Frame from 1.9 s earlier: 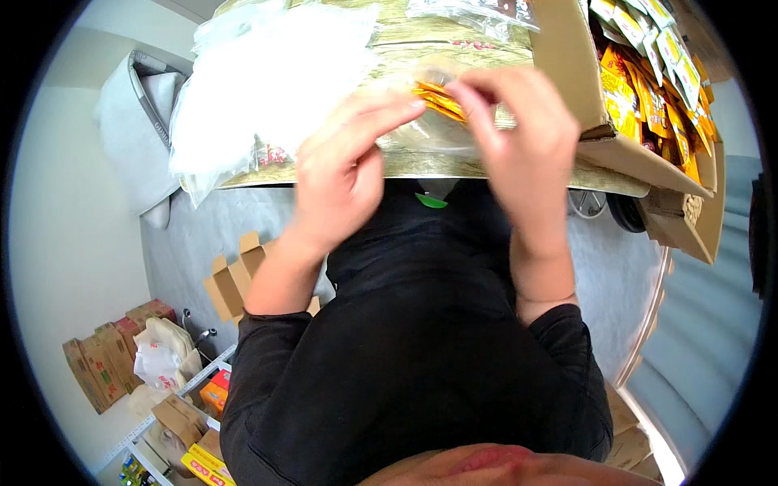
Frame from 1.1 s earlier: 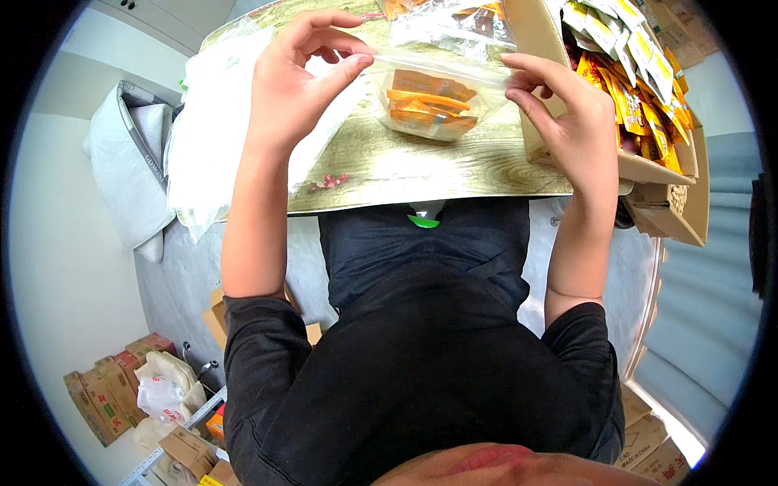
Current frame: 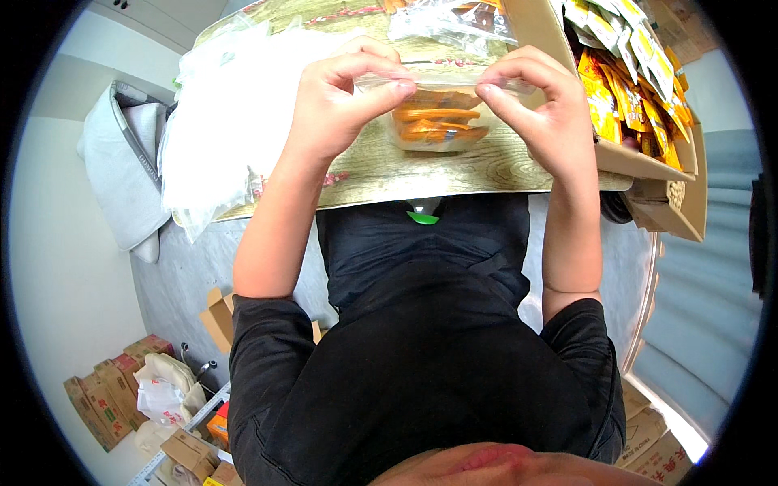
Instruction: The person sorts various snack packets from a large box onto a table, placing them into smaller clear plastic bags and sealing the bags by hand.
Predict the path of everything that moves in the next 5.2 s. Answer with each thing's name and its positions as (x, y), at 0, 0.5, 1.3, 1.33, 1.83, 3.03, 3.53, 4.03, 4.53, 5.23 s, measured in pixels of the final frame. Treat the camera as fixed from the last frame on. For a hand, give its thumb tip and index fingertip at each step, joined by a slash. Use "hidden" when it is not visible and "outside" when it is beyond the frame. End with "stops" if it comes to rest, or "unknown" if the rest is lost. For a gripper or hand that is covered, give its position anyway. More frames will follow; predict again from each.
clear zip bag of orange snack packets: (439, 114) (442, 120) (446, 124) (448, 125) (423, 113) outside stops
clear zip bag: hidden hidden hidden hidden hidden (316, 54) (372, 95) (386, 136) (385, 135) (392, 113)
left hand: (410, 92)/(409, 79) (415, 87)/(414, 75) (432, 97)/(433, 86) (431, 96)/(433, 85) (379, 72)/(361, 59) (345, 64)/(339, 64) (282, 115)/(293, 113) (318, 127)/(324, 116) (304, 108)/(310, 100) (302, 118)/(319, 120)
right hand: (484, 89)/(488, 80) (473, 88)/(480, 81) (475, 96)/(484, 83) (473, 97)/(482, 84) (464, 70)/(469, 56) (436, 132)/(427, 104) (454, 85)/(443, 83) (454, 114)/(430, 87) (444, 76)/(440, 83) (459, 81)/(469, 53)

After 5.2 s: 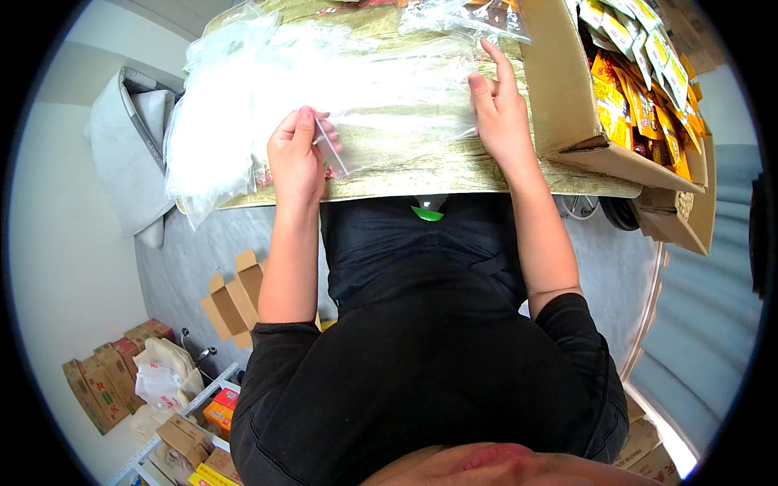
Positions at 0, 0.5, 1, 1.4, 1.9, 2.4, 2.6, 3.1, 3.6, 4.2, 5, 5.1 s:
clear zip bag: (399, 107) (394, 124) (394, 111) (425, 102) (447, 76) (471, 73) (468, 75) (488, 143) (481, 110) (465, 94) (461, 104) (470, 102)
orange snack packet: hidden hidden hidden hidden hidden hidden hidden hidden (645, 94) (363, 138) (473, 99) (478, 99)
left hand: (307, 109)/(324, 112) (285, 110)/(301, 115) (281, 116)/(296, 113) (353, 119)/(355, 115) (437, 133)/(413, 135) (431, 116)/(430, 101) (426, 123)/(421, 101) (646, 120)/(664, 126) (638, 40)/(631, 49) (325, 140)/(333, 134) (404, 121)/(420, 122) (381, 131)/(398, 125)
right hand: (468, 78)/(480, 49) (469, 118)/(455, 59) (473, 127)/(478, 36) (489, 86)/(511, 41) (435, 138)/(434, 104) (434, 145)/(414, 90) (446, 143)/(439, 96) (422, 154)/(422, 148) (425, 153)/(420, 134) (420, 127)/(428, 129) (409, 141)/(419, 134) (412, 135)/(422, 130)

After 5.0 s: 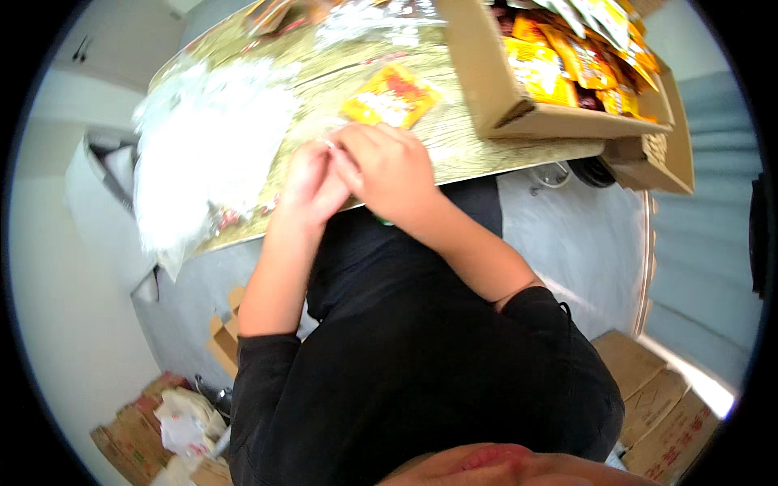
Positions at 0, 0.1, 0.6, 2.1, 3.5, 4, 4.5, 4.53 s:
orange snack packet: (391, 100) (398, 98) hidden (389, 101) (391, 125) (384, 126) (383, 128) (390, 127)
orange snack packet: hidden hidden (647, 66) (338, 141) (406, 92) (398, 90) (392, 95) (398, 92)
left hand: (333, 138)/(349, 135) (314, 153)/(329, 143) (629, 73)/(632, 67) (324, 161)/(341, 140) (324, 180)/(337, 162) (327, 173)/(336, 155) (350, 168)/(359, 149) (350, 168)/(360, 148)
right hand: (338, 157)/(345, 148) (340, 151)/(348, 143) (336, 164)/(336, 137) (340, 165)/(346, 159) (383, 179)/(388, 163) (633, 64)/(639, 56) (497, 25)/(498, 14) (418, 49)/(406, 42)

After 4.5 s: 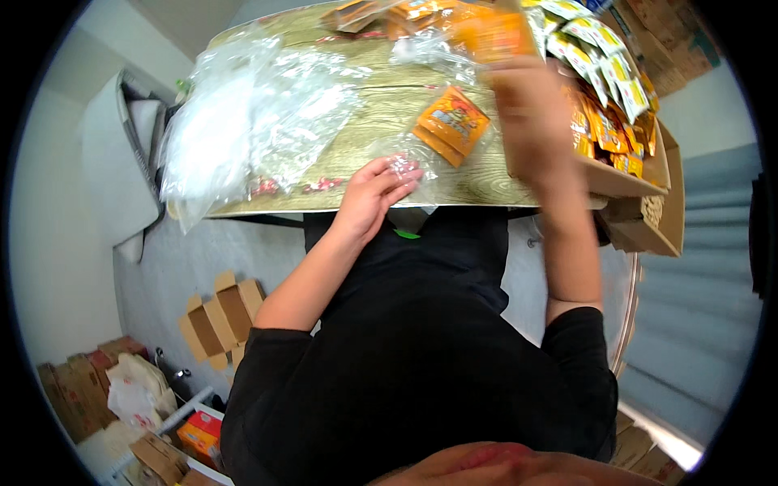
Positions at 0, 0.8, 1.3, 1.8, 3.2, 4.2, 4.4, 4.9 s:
clear zip bag: (440, 140) (445, 129) (449, 123) (446, 120) (438, 130) stops
orange snack packet: (440, 147) (432, 137) (429, 132) (424, 126) hidden hidden hidden hidden
orange snack packet: (492, 34) (344, 118) (330, 122) (366, 156) (430, 131) (441, 124) stops
orange snack packet: hidden (334, 153) (338, 149) (325, 132) (325, 132) (317, 138) (314, 152) (308, 166)
left hand: (397, 173)/(407, 159) (318, 137)/(308, 150) (309, 117)/(302, 128) (331, 155)/(341, 145) (400, 156)/(414, 141) (289, 136)/(278, 147) (282, 153)/(272, 157) (282, 162)/(276, 157)
right hand: (497, 87)/(493, 80) (419, 179)/(408, 151) (419, 160)/(422, 154) (408, 155)/(418, 157) (393, 179)/(396, 163) (392, 182)/(392, 164) (395, 170)/(392, 158) (393, 167)/(399, 162)

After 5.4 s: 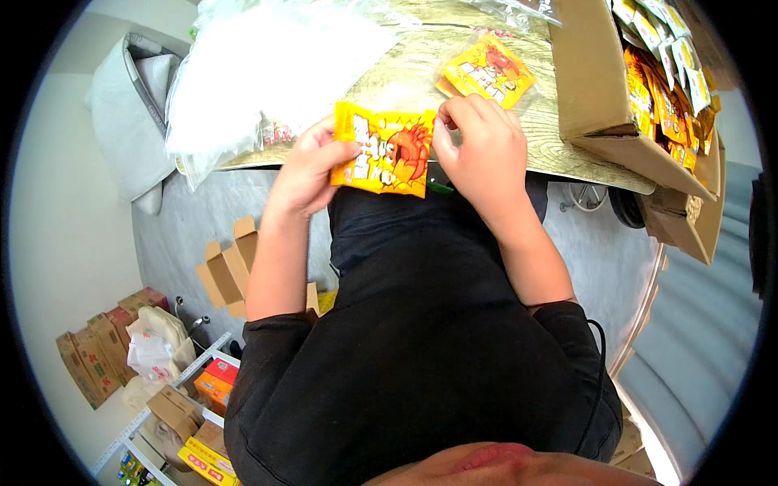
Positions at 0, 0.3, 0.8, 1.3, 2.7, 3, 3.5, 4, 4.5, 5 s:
clear zip bag: (484, 78) (489, 70) (485, 79) (496, 76) (491, 92) (490, 89) (485, 93) (477, 96) (484, 85) (536, 89)
orange snack packet: (383, 149) (397, 139) (407, 136) (421, 152) (437, 153) (430, 151) (438, 127) (463, 102) (491, 76) hidden
left hand: (355, 141)/(366, 115) (375, 134)/(378, 111) (407, 141)/(409, 119) (422, 146)/(430, 126) (417, 151)/(438, 136) (421, 166)/(433, 141) (427, 139)/(450, 122) (429, 117)/(459, 105) (455, 89)/(470, 85) (465, 56)/(481, 47)
right hand: (437, 121)/(449, 119) (448, 111)/(456, 103) (423, 125)/(430, 108) (437, 125)/(438, 114) (470, 157)/(471, 128) (456, 140)/(457, 110) (435, 157)/(423, 115) (441, 166)/(423, 123) (448, 159)/(439, 122) (569, 57)/(577, 19)

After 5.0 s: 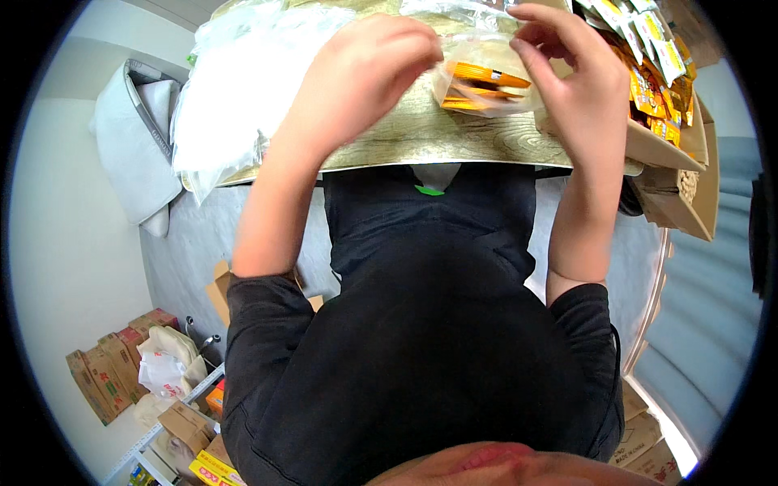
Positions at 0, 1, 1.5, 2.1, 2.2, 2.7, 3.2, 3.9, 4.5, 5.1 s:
clear zip bag: (483, 79) (459, 91) (447, 91) (455, 94) (456, 94) (455, 95) outside outside stops
clear zip bag: hidden hidden hidden hidden hidden hidden hidden (345, 43) (399, 73) (455, 61)
left hand: (423, 62)/(435, 51) (398, 70)/(392, 65) (413, 70)/(410, 58) (432, 73)/(430, 61) (434, 73)/(433, 60) (455, 78)/(450, 67) outside (381, 71)/(356, 51) (401, 116)/(406, 105) (433, 92)/(455, 90)
right hand: (514, 45)/(513, 9) (523, 79)/(533, 73) (518, 78)/(525, 70) (501, 84)/(506, 73) (499, 85)/(503, 75) (477, 81)/(485, 72) (486, 48)/outside (449, 125)/(439, 99) (431, 64)/(439, 31) (463, 114)/(475, 80)

